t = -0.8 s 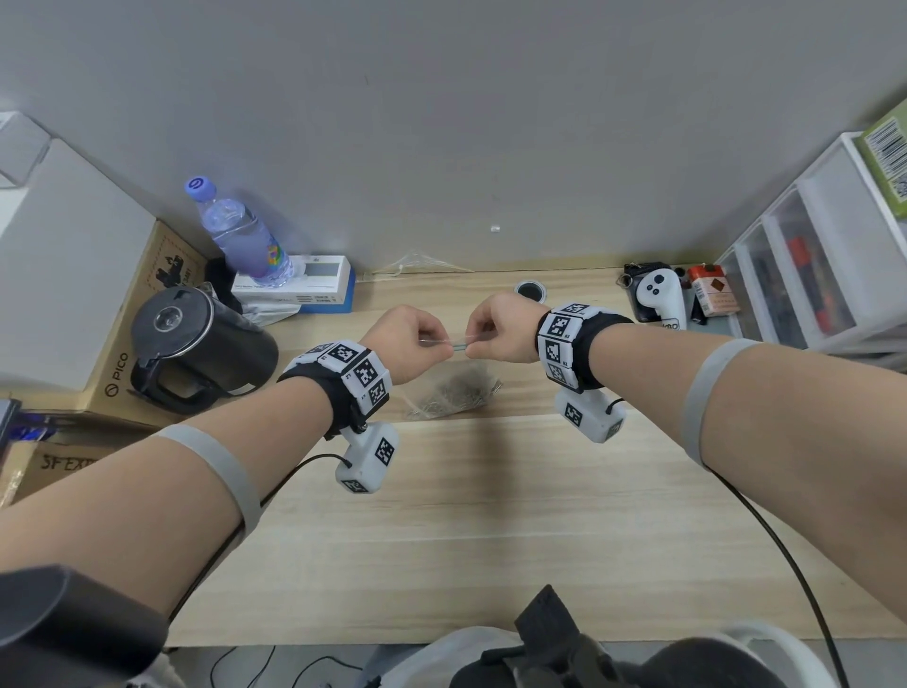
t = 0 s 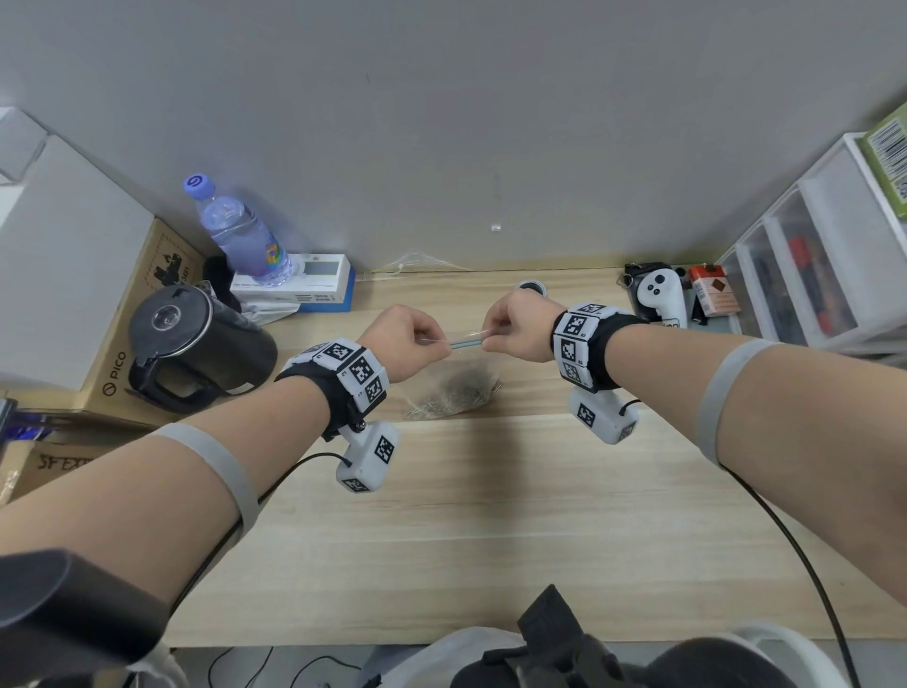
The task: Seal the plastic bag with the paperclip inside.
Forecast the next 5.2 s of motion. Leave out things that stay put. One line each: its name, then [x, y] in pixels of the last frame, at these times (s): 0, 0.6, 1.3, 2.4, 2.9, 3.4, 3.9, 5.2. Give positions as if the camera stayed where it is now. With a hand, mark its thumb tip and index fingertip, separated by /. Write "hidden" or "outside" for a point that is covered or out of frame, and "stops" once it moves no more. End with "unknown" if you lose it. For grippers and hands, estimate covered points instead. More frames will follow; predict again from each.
clear zip bag of paperclips: [458, 384] [458, 382] [448, 379] [462, 360] [478, 384] [479, 377] [490, 346] [475, 311]
left hand: [448, 349]/[445, 355] [434, 345]/[435, 336] [415, 363]/[413, 368] [428, 373]/[420, 335] [446, 377]/[431, 374] [451, 359]/[440, 366] [459, 356]/[445, 336] [454, 326]/[448, 324]
right hand: [484, 343]/[485, 344] [496, 359]/[492, 341] [473, 360]/[473, 355] [499, 373]/[497, 343] [507, 385]/[515, 375] [494, 360]/[518, 358] [513, 350]/[534, 328] [503, 328]/[500, 311]

